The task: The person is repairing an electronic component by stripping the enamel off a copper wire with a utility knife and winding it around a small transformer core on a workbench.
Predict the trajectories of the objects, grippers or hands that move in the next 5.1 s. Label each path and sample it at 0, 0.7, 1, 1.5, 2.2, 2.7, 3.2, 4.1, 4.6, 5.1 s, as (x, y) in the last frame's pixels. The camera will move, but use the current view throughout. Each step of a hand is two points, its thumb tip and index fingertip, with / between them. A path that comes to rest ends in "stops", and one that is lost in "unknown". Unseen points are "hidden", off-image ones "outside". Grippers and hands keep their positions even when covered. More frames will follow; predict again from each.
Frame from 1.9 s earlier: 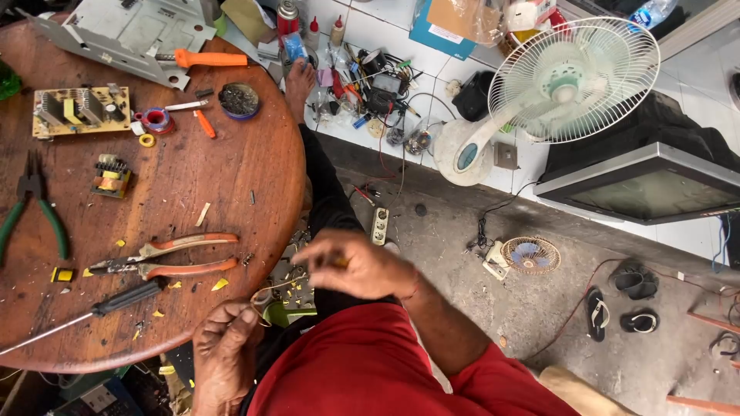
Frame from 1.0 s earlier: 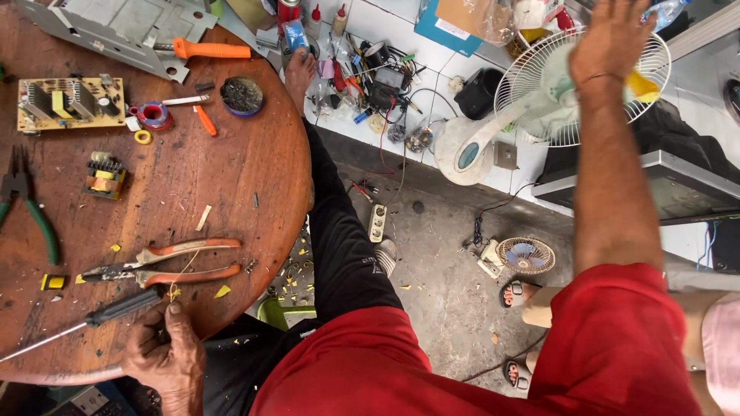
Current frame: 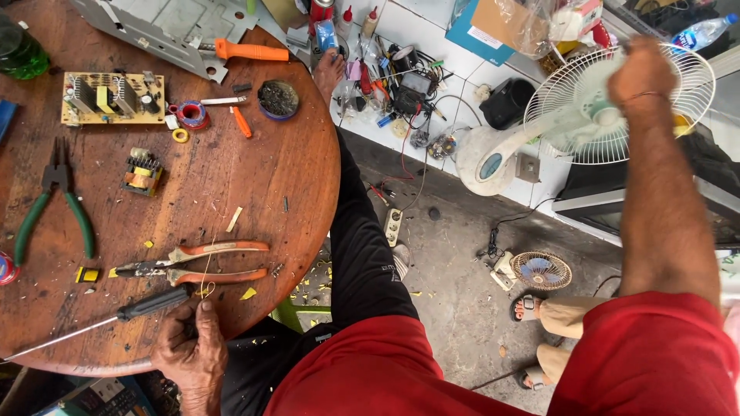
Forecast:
small yellow-taped transformer core: (200, 305) (277, 311) (257, 306) (226, 297) (295, 302) (244, 307) (264, 313) (279, 306) (250, 301) (244, 292)
yellow utility knife: (678, 120) (535, 169) (465, 194) (335, 238) (388, 221) (423, 210) (436, 240) (521, 180) (492, 226) (340, 280)
thin copper wire: (207, 273) (286, 295) (265, 285) (234, 269) (306, 292) (379, 224) (415, 197) hidden hidden hidden
left hand: (204, 306)/(198, 303) (279, 312)/(280, 311) (257, 312)/(259, 310) (231, 289)/(231, 288) (300, 307)/(299, 303) (254, 319)/(252, 292) (271, 315)/(267, 304) (277, 311)/(272, 295) (256, 309)/(242, 288) (238, 308)/(234, 273)
right hand: (627, 78)/(627, 47) (297, 302)/(285, 282) (389, 204)/(393, 161) (335, 241)/(322, 227) (313, 295)/(298, 281) (403, 205)/(397, 201) (413, 194)/(414, 197) (524, 107)/(504, 125) (552, 189)/(569, 165) (357, 280)/(338, 256)

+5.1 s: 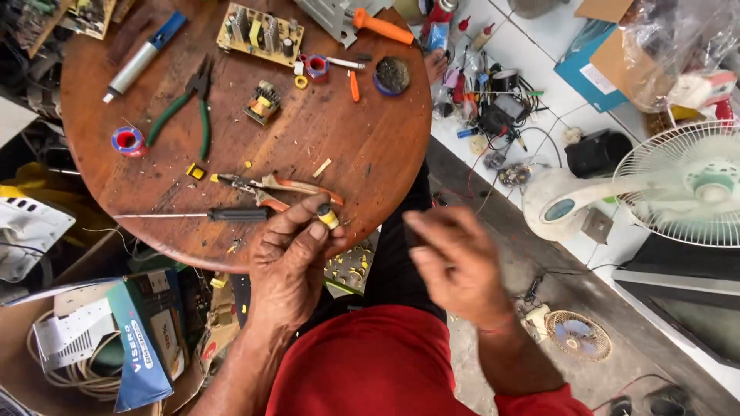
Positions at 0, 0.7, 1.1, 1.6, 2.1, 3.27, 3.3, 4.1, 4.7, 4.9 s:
small yellow-taped transformer core: (327, 216) (324, 229) (329, 238) (330, 241) (331, 247) (328, 240) (327, 237) (325, 250) (330, 251) (334, 260)
yellow utility knife: (414, 235) hidden hidden hidden (378, 307) (346, 261) (343, 256) (381, 251) (377, 253) (374, 257)
left hand: (321, 226)/(323, 198) (330, 237)/(321, 212) (334, 246)/(319, 226) (329, 249)/(321, 233) (329, 256)/(320, 246) (324, 247)/(319, 234) (324, 247)/(319, 235) (325, 265)/(316, 260) (330, 260)/(324, 256) (331, 269)/(322, 263)
right hand: (429, 241)/(420, 212) (344, 255)/(333, 224) (355, 254)/(335, 226) (359, 257)/(336, 231) (361, 261)/(338, 238) (352, 266)/(339, 239) (354, 263)/(340, 236) (335, 258)/(339, 236) (348, 248)/(349, 239) (349, 253)/(356, 239)

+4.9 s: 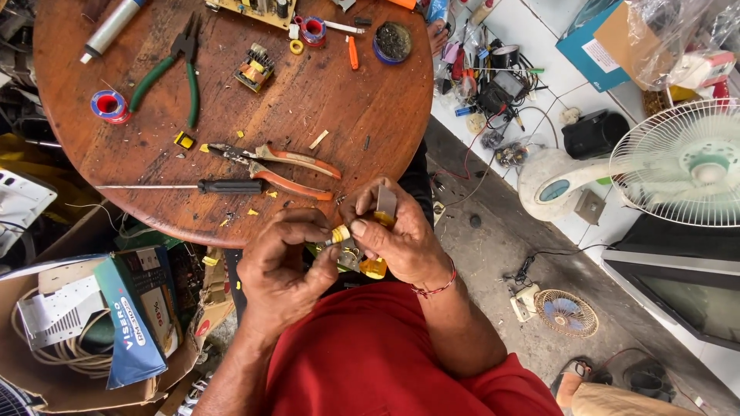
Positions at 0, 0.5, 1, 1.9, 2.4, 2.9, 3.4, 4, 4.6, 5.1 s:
small yellow-taped transformer core: (339, 233) (345, 239) (353, 252) (295, 209) (272, 202) (288, 188) (299, 214) (270, 209) hidden hidden
yellow utility knife: (379, 231) (382, 236) (379, 243) (414, 236) (404, 220) (338, 199) (359, 199) (380, 196) (404, 237) (403, 244)
thin copper wire: hidden hidden hidden (346, 212) (344, 191) (304, 193) (314, 202) (311, 202) hidden hidden
left hand: (336, 242)/(327, 236) (339, 251)/(332, 245) (351, 269)/(346, 263) (300, 223)/(290, 221) (273, 213)/(262, 205) (288, 194)/(277, 183) (290, 216)/(289, 207) (262, 218)/(269, 210) (384, 220)/(380, 217) (403, 233)/(405, 232)
right hand: (354, 226)/(361, 212) (357, 233)/(364, 222) (358, 233)/(366, 216) (400, 213)/(413, 209) (401, 164)/(402, 152) (302, 196)/(293, 187) (323, 189)/(316, 195) (346, 184)/(336, 184) (389, 206)/(373, 205) (388, 230)/(374, 227)

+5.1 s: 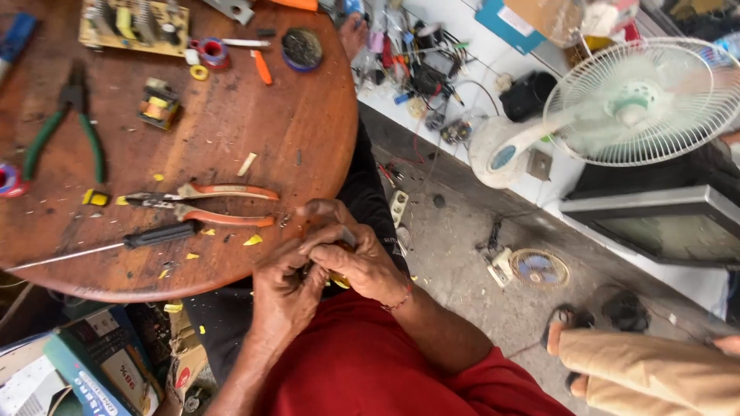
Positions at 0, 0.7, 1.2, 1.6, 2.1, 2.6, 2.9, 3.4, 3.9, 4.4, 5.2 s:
small yellow-taped transformer core: hidden hidden (257, 275) (238, 242) (224, 261) (232, 264) (229, 274) (240, 286) (238, 285) (247, 287) (230, 274)
yellow utility knife: (343, 257) (448, 241) (494, 258) (434, 245) (244, 283) (239, 288) (241, 290) (268, 288) (297, 285) (304, 283) (314, 280)
left hand: (339, 247)/(341, 245) (295, 254)/(305, 256) (266, 282)/(259, 260) (233, 253)/(234, 233) (221, 275)/(217, 252) (233, 277)/(227, 251) (240, 279)/(227, 259) (238, 290)/(239, 275) (245, 285)/(249, 270) (252, 295)/(239, 293) (235, 286)/(219, 274)
right hand: (325, 247)/(312, 245) (432, 194)/(429, 196) (484, 209)/(485, 210) (414, 205)/(406, 185) (250, 294)/(215, 262) (239, 296)/(205, 264) (242, 298)/(209, 272) (290, 261)/(268, 233) (243, 314)/(231, 299) (275, 261)/(266, 268) (280, 278)/(271, 279)

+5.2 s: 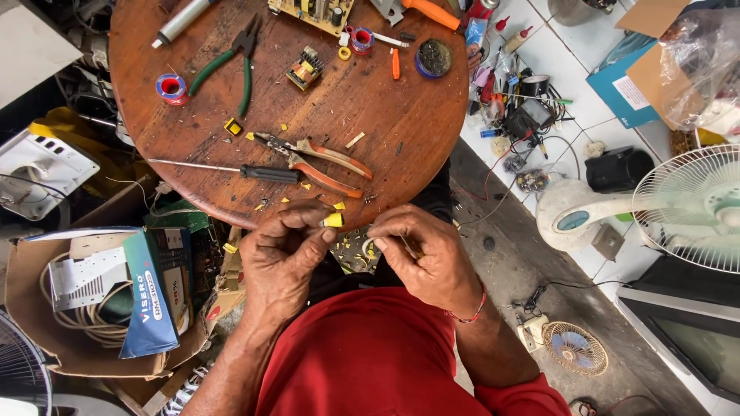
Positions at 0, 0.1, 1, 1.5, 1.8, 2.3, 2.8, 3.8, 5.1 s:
small yellow-taped transformer core: (332, 220) (340, 228) (340, 228) (340, 234) (339, 231) (339, 234) (340, 233) (340, 235) (316, 215)
yellow utility knife: (409, 246) (405, 245) (365, 243) (375, 235) (366, 237) (365, 238) (365, 244) (367, 239) (388, 249)
left hand: (332, 231)/(323, 216) (337, 235)/(332, 216) (341, 235)/(334, 221) (344, 244)/(336, 227) (337, 236)/(330, 219) (339, 244)/(327, 228) (340, 240)/(338, 224) (348, 253)/(334, 223) (314, 226)/(314, 210)
right hand: (380, 235)/(373, 232) (378, 232)/(368, 226) (364, 253)/(344, 223) (382, 242)/(359, 207) (366, 253)/(348, 218) (359, 258)/(342, 223) (362, 261)/(345, 227) (369, 248)/(344, 222) (394, 266)/(383, 234)

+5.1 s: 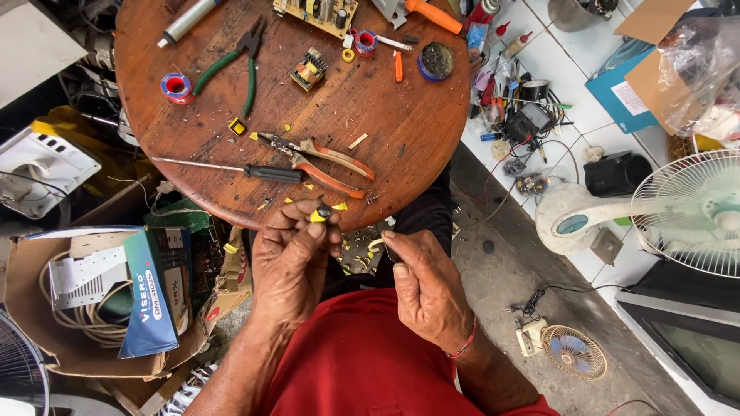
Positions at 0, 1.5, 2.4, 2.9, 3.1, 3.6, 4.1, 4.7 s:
small yellow-taped transformer core: (320, 215) (331, 221) (337, 227) (334, 228) (332, 227) (331, 228) stops
yellow utility knife: (391, 250) (365, 241) (359, 243) (358, 246) (356, 250) (354, 251) stops
left hand: (318, 226)/(318, 210) (330, 230)/(332, 205) (335, 243)/(330, 232) (330, 234)/(330, 213) (327, 233)/(331, 214) (325, 234)/(330, 213) (325, 236)/(329, 215) (332, 236)/(320, 215)
right hand: (397, 267)/(386, 234) (368, 248)/(349, 226) (361, 252)/(345, 223) (356, 254)/(340, 229) (356, 256)/(340, 233) (356, 257)/(339, 234) (355, 258)/(338, 235) (348, 260)/(332, 234)

